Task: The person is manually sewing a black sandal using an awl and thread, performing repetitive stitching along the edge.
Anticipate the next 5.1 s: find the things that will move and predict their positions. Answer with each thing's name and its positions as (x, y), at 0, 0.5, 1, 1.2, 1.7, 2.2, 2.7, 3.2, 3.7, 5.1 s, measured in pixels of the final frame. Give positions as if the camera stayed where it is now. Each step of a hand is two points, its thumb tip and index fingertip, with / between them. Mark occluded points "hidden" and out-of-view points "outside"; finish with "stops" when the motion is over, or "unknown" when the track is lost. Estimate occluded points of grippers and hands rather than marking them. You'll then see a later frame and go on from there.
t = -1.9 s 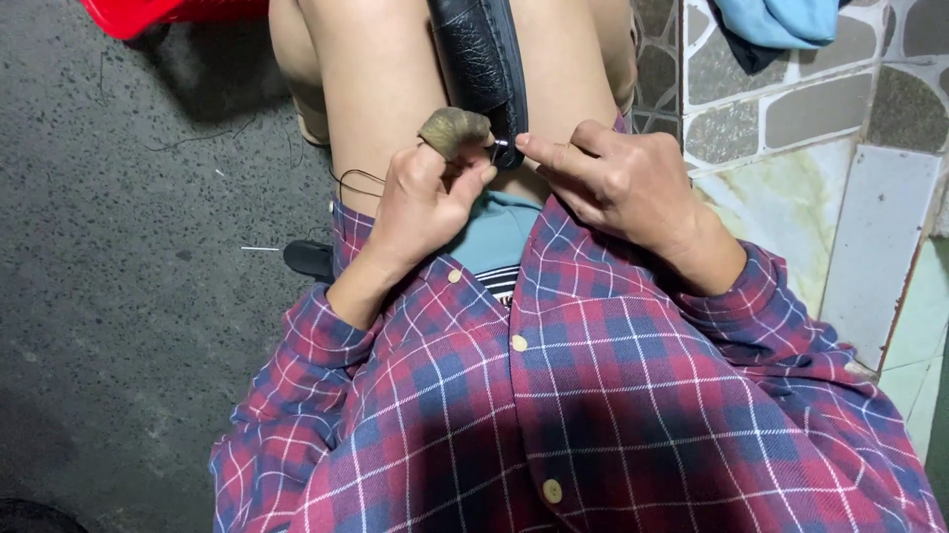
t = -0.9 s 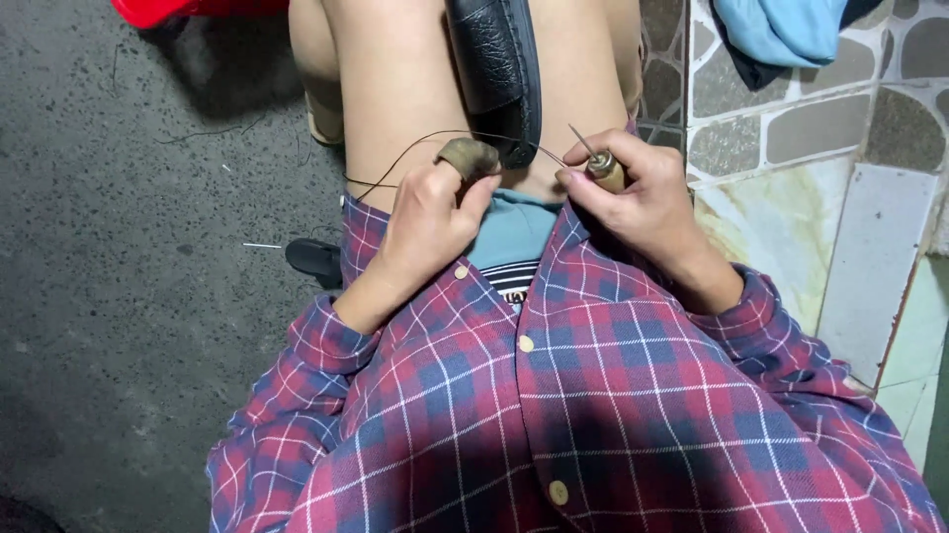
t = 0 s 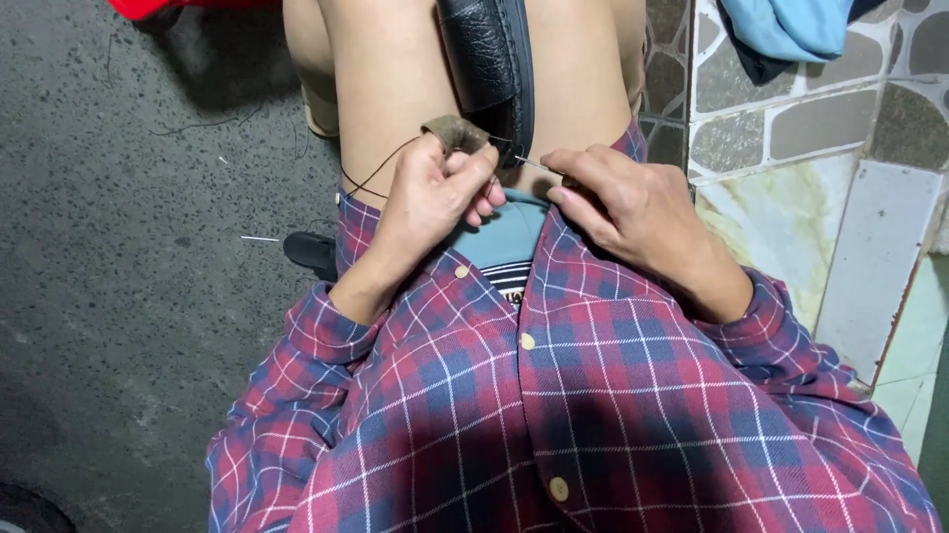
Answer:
black leather sandal: (489, 68) (489, 68) (490, 64) (488, 66) (498, 74) (498, 74) (498, 74) (498, 74) (494, 34) (491, 35)
wooden-handled awl: (565, 178) (791, 134) (570, 145) (577, 143) (589, 128) (600, 117) (605, 125) (570, 149) stops
dark sewing thread: (397, 151) (554, 150) (537, 138) (536, 141) (534, 144) (542, 129) (538, 143) (430, 91) (350, 53) (350, 53)
left hand: (498, 156)/(503, 161) (475, 146)/(471, 138) (506, 165)/(472, 188) (510, 177)/(481, 193) outside/(545, 4) outside (485, 114)/(515, 149) (413, 104)/(332, 35) (540, 165)/(500, 98) (539, 161)/(513, 92)
right hand: (553, 187)/(540, 159) (779, 81)/(759, 92) (560, 153)/(549, 125) (547, 148)/(556, 141) (538, 156)/(542, 162) (543, 145)/(546, 145) (545, 148)/(545, 151) (576, 167)/(549, 130) (574, 168)/(543, 132) (574, 166)/(542, 124)

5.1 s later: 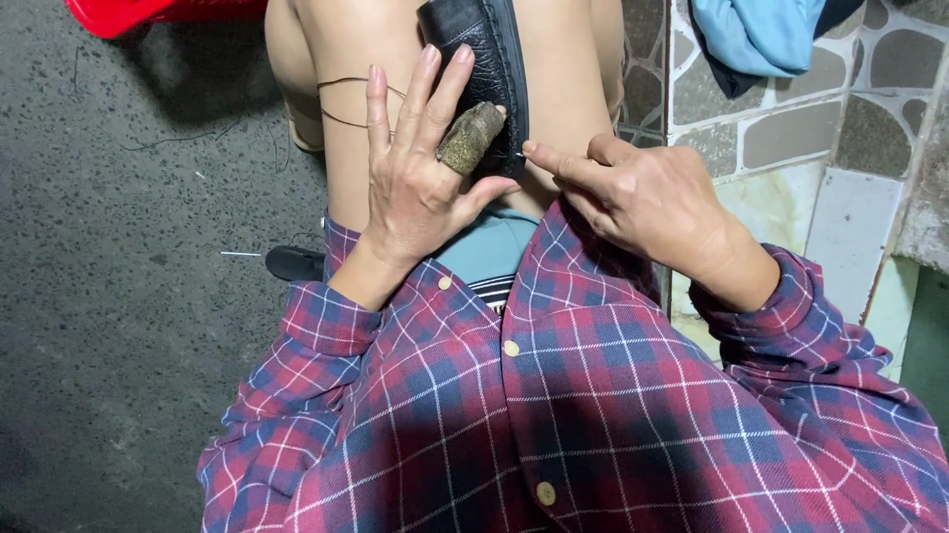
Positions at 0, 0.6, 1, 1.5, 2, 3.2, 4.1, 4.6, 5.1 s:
black leather sandal: (486, 71) (483, 73) (481, 77) (487, 84) (487, 83) (482, 66) (474, 71) (472, 85) (466, 87)
wooden-handled awl: (560, 167) (560, 167) (558, 167) (557, 169) (560, 169) (583, 160) (568, 153) (561, 158) (561, 159)
dark sewing thread: (341, 81) (341, 81) (341, 81) (335, 73) (337, 72) (347, 92) (347, 92) (332, 117) (337, 212)
left hand: (529, 183)/(502, 115) (532, 182)/(494, 115) (520, 178)/(502, 123) (503, 138)/(483, 143) (495, 151)/(471, 163) (529, 180)/(470, 178) (533, 173)/(476, 166) (479, 184)/(458, 179) (496, 184)/(513, 179)
right hand: (561, 184)/(530, 145) (561, 185)/(531, 143) (563, 185)/(530, 145) (565, 184)/(530, 146) (565, 187)/(530, 147) (581, 173)/(529, 143) (546, 167)/(525, 145) stops

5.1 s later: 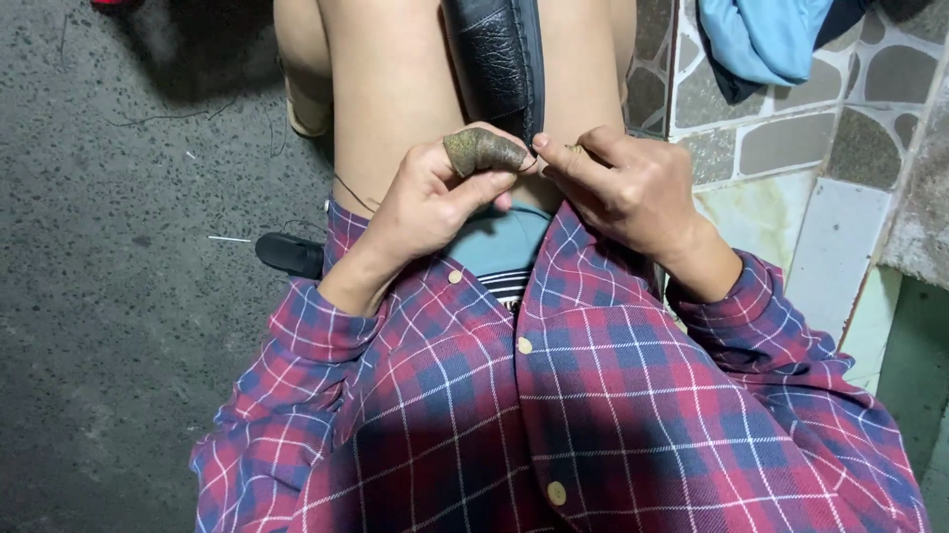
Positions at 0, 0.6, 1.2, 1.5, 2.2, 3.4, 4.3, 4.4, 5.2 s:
wooden-handled awl: (578, 152) (579, 154) (579, 154) (584, 161) (619, 195) (583, 200) (758, 138) (890, 109) (603, 124)
dark sewing thread: (356, 194) (358, 208) (361, 204) (364, 202) (566, 166) (385, 187) (583, 134) (576, 147) (546, 143)
left hand: (517, 173)/(535, 169) (501, 161)/(494, 163) (511, 165)/(498, 176) (518, 165)/(517, 156) (493, 178)/(480, 140) (542, 177)/(536, 193) (497, 160)/(501, 157) (494, 159)/(499, 137) (518, 169)/(513, 144)
right hand: (558, 163)/(540, 150) (567, 169)/(540, 148) (562, 169)/(539, 147) (582, 181)/(546, 156) (581, 214)/(587, 180) (540, 210)/(545, 197) (730, 116)/(708, 108) outside/(887, 65) (555, 129)/(573, 130)

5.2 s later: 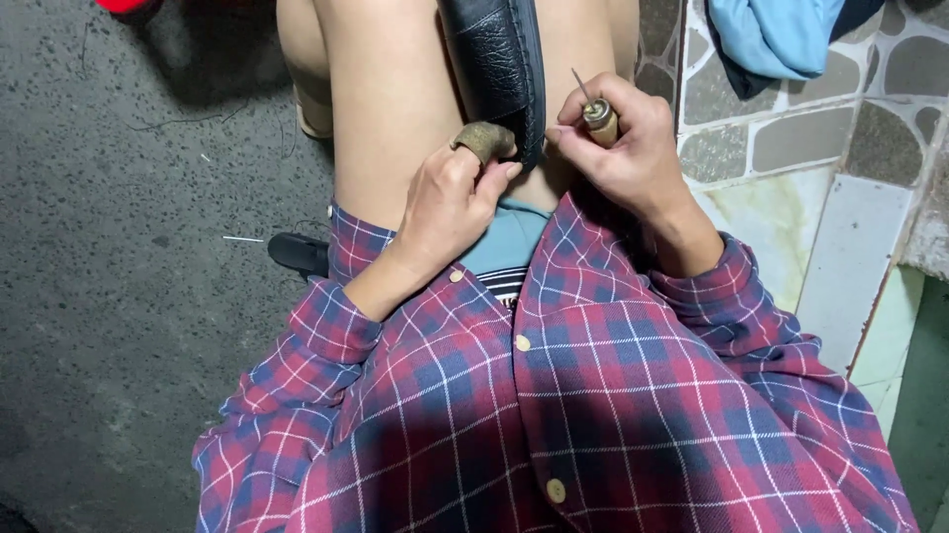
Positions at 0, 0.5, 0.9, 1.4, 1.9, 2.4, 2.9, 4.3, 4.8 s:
black leather sandal: (495, 71) (494, 66) (494, 66) (494, 66) (494, 66) (494, 66) (494, 66) (487, 60) (473, 58)
wooden-handled awl: (599, 120) (595, 122) (595, 134) (599, 139) (592, 137) (623, 147) (574, 154) (557, 149) (565, 156)
dark sewing thread: (543, 139) (537, 136) (540, 162) (544, 148) (541, 133) (557, 151) (403, 104) stops
left hand: (514, 166)/(510, 141) (445, 279)/(450, 277) (484, 169)/(467, 154) (512, 119)/(521, 152) outside/(505, 22) (519, 138)/(523, 169) (471, 158)/(438, 171) (501, 162)/(486, 181) (504, 177)/(469, 201)
right hand: (551, 126)/(569, 126) (547, 127)/(567, 128) (545, 152)/(549, 150) (544, 153)/(548, 151) (538, 149)/(547, 155) (566, 166)/(568, 161) (570, 174)/(542, 139) (555, 164)/(529, 144) (546, 168)/(529, 149)

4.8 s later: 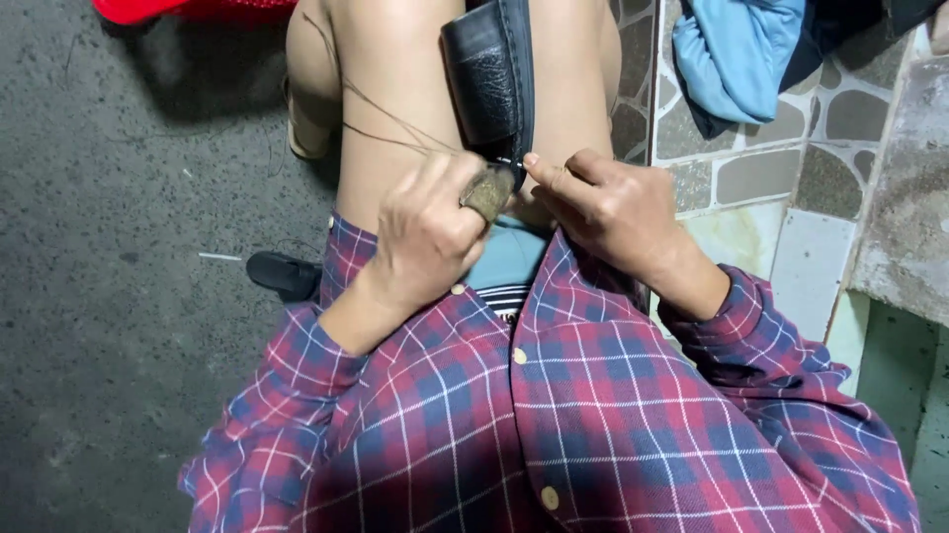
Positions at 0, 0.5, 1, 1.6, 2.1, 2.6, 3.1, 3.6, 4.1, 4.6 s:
black leather sandal: (492, 81) (504, 95) (502, 89) (505, 86) (510, 75) (513, 70) (499, 67) (505, 57) (506, 49) (503, 84)
wooden-handled awl: (564, 176) (562, 179) (564, 173) (580, 179) (604, 176) (587, 169) (585, 165) (604, 154) (628, 189) (603, 186)
dark sewing thread: (400, 126) (361, 168) (362, 199) (364, 197) (372, 199) (372, 195) (362, 195) (357, 187) (566, 172) (556, 180)
left hand: (512, 192)/(476, 214) (482, 198)/(469, 207) (486, 165)/(496, 163) (505, 178)/(506, 155) (525, 157)/(524, 145) (536, 160)/(534, 141) (523, 153)/(534, 138) (536, 139)/(550, 131) (536, 135)/(548, 129) (509, 177)/(504, 147)
right hand: (546, 187)/(531, 168) (539, 189)/(530, 168) (545, 184)/(531, 165) (566, 195)/(541, 168) (603, 190)/(548, 162) (591, 187)/(552, 159) (596, 177)/(529, 159) (646, 140)/(558, 148) (637, 212)/(598, 174) (601, 197)/(588, 179)

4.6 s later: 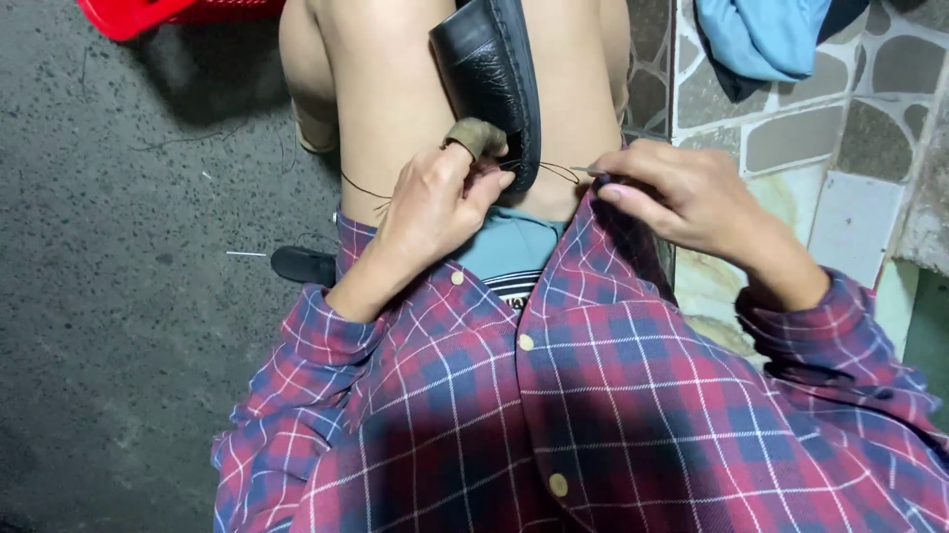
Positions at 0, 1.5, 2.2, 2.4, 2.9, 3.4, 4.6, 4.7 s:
black leather sandal: (491, 83) (493, 83) (488, 100) (488, 100) (488, 100) (488, 102) (465, 77) (464, 79)
wooden-handled awl: (608, 179) (585, 122) (905, 247) (924, 186) (575, 166) (595, 200) (556, 183) (557, 181)
dark sewing thread: (560, 172) (547, 129) (608, 172) (595, 166) (526, 165) (531, 195) (353, 222) (351, 222)
left hand: (507, 176)/(499, 145) (544, 179)/(477, 165) (489, 225)/(488, 217) (474, 219)/(481, 213) (453, 170)/(459, 186) (515, 199)/(508, 168) (507, 185)/(451, 208) (502, 185)/(450, 217)
right hand: (606, 191)/(592, 171) (592, 86)/(566, 104) (885, 228)/(862, 245) (796, 168)/(854, 165) (533, 180)/(534, 170) (538, 222)/(537, 204) (522, 201)/(507, 136) (538, 196)/(515, 139)

